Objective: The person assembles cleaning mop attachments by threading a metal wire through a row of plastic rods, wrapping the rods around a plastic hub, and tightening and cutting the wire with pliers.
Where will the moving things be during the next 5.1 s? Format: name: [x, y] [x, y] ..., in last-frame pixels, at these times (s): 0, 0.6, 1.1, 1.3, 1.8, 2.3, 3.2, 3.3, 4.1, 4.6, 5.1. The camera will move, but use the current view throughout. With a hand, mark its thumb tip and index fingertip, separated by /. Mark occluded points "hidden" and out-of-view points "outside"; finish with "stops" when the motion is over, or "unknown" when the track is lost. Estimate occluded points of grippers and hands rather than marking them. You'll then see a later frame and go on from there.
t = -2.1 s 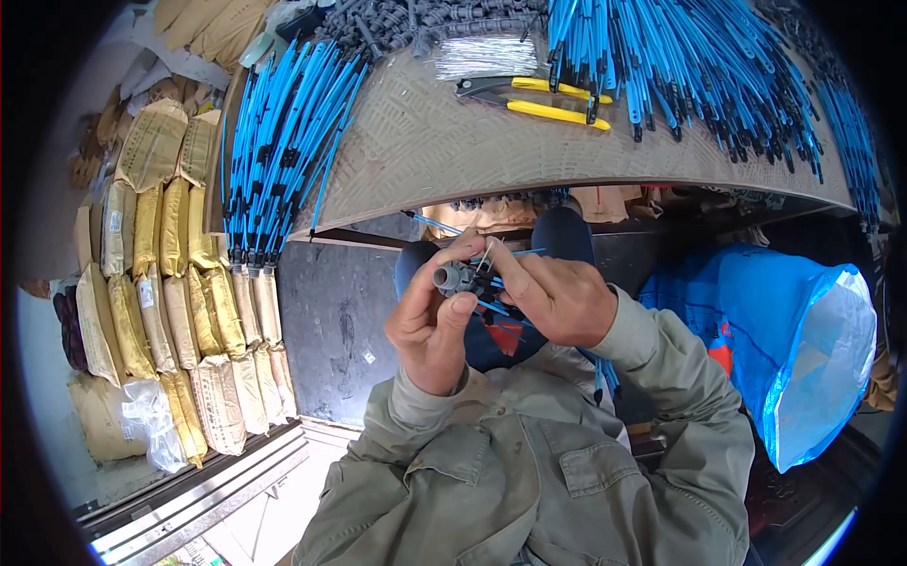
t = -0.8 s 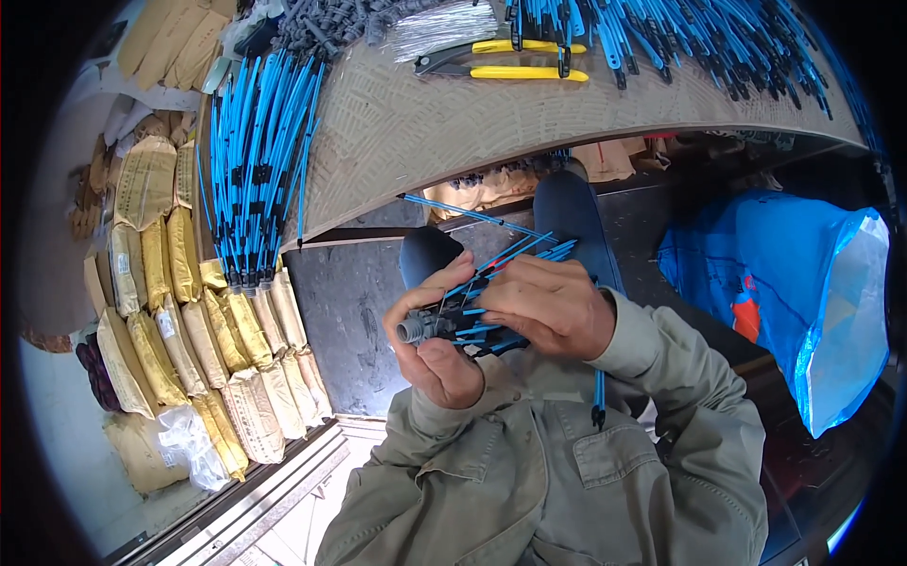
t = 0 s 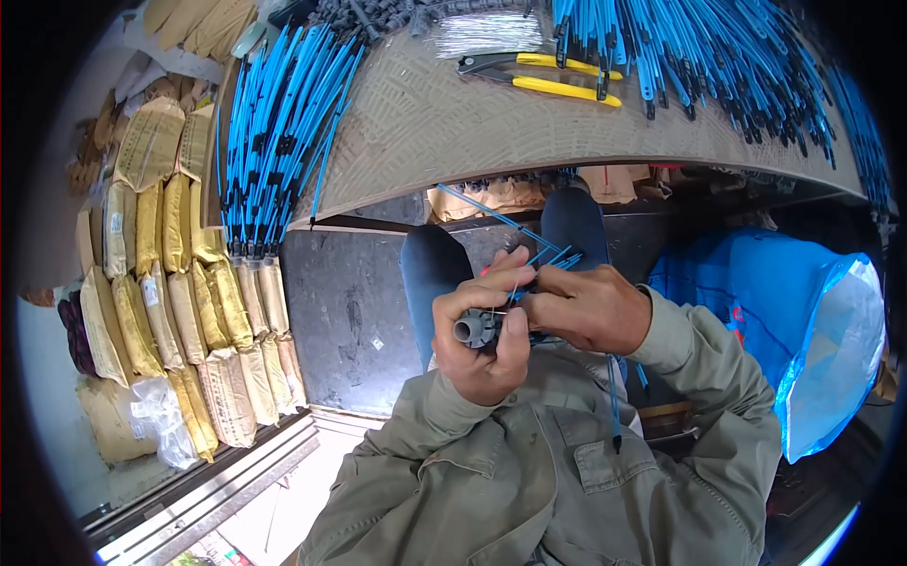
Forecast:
grey hub with blue rods and wire: [489, 320] [448, 354] [331, 472] [306, 463] [335, 378] [337, 346] [320, 367] [326, 367] [324, 367] [315, 376] [324, 380]
yellow-handled pliers: [533, 75] [533, 75] [533, 75] [533, 75] [533, 75] [526, 84] [521, 149] [528, 139] [489, 281] [480, 277] [485, 317]
left hand: [515, 315]/[488, 292] [448, 348]/[419, 340] [347, 452]/[318, 456] [331, 456]/[300, 459] [353, 371]/[333, 363] [353, 344]/[334, 336] [336, 366]/[316, 360] [341, 366]/[322, 359] [341, 371]/[317, 359] [332, 380]/[306, 368] [341, 386]/[313, 364]
right hand: [546, 325]/[535, 313] [515, 240]/[520, 244] [332, 362]/[340, 370] [344, 393]/[340, 391] [458, 203]/[449, 190] [464, 119]/[480, 93] [465, 198]/[463, 174] [474, 204]/[471, 183] [372, 295]/[337, 304] [370, 304]/[346, 312] [392, 377]/[385, 360]

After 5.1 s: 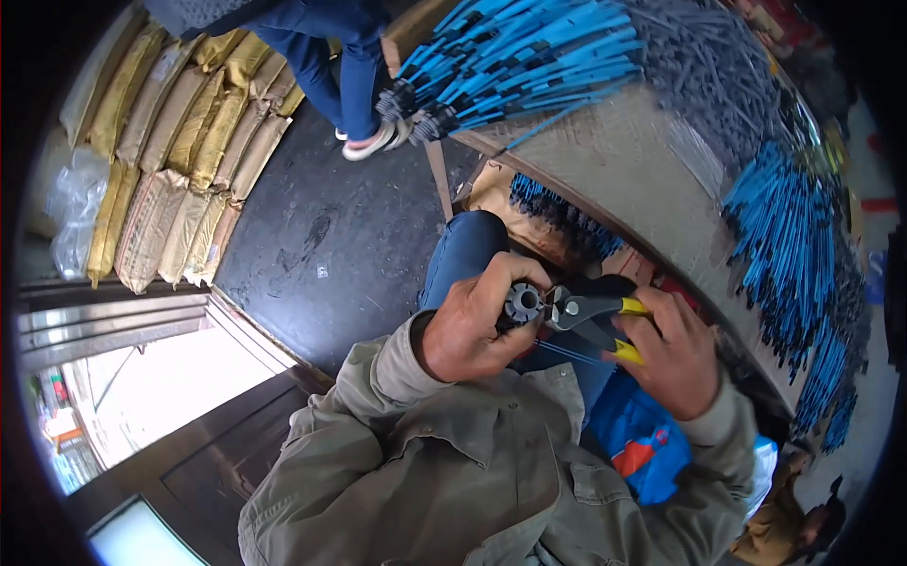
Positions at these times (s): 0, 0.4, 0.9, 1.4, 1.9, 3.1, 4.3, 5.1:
grey hub with blue rods and wire: [523, 303] [529, 334] [528, 330] [542, 316] [529, 306] [539, 317] [487, 312] [512, 340]
yellow-handled pliers: [612, 323] [605, 376] [596, 381] [595, 374] [588, 335] [596, 286] [604, 317] [584, 371]
left hand: [531, 319]/[541, 278] [545, 393]/[580, 323] [542, 399]/[581, 328] [547, 386]/[592, 318] [563, 371]/[571, 291] [533, 405]/[574, 255] [531, 330]/[523, 304] [534, 401]/[569, 333]
right hand: [615, 341]/[634, 323] [661, 384]/[615, 391] [652, 401]/[601, 380] [640, 408]/[595, 375] [616, 337]/[619, 314] [543, 325]/[544, 312] [619, 283]/[635, 279] [638, 391]/[602, 358]

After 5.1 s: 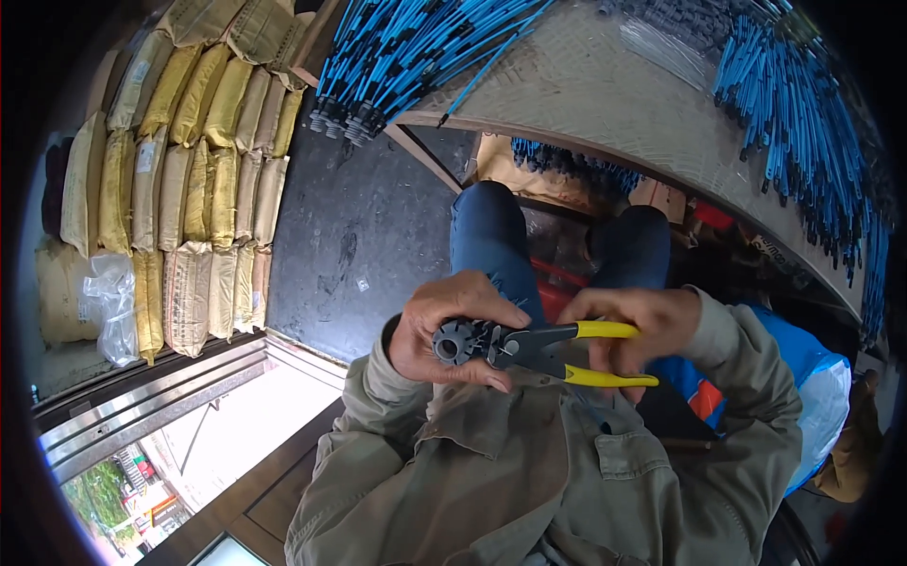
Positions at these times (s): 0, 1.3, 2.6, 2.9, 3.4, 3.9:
grey hub with blue rods and wire: [459, 341] [483, 319] [459, 301] [472, 285] [483, 310] [347, 297]
yellow-handled pliers: [567, 352] [589, 296] [568, 321] [572, 298] [606, 301] [670, 127]
left hand: [502, 396]/[517, 321] [536, 366]/[526, 288] [517, 353]/[498, 280] [483, 330]/[489, 259] [493, 363]/[514, 282] [235, 314]/[276, 237]
right hand: [612, 372]/[574, 338] [634, 304]/[618, 270] [584, 342]/[586, 310] [579, 322]/[580, 296] [648, 323]/[640, 295] [679, 152]/[693, 127]

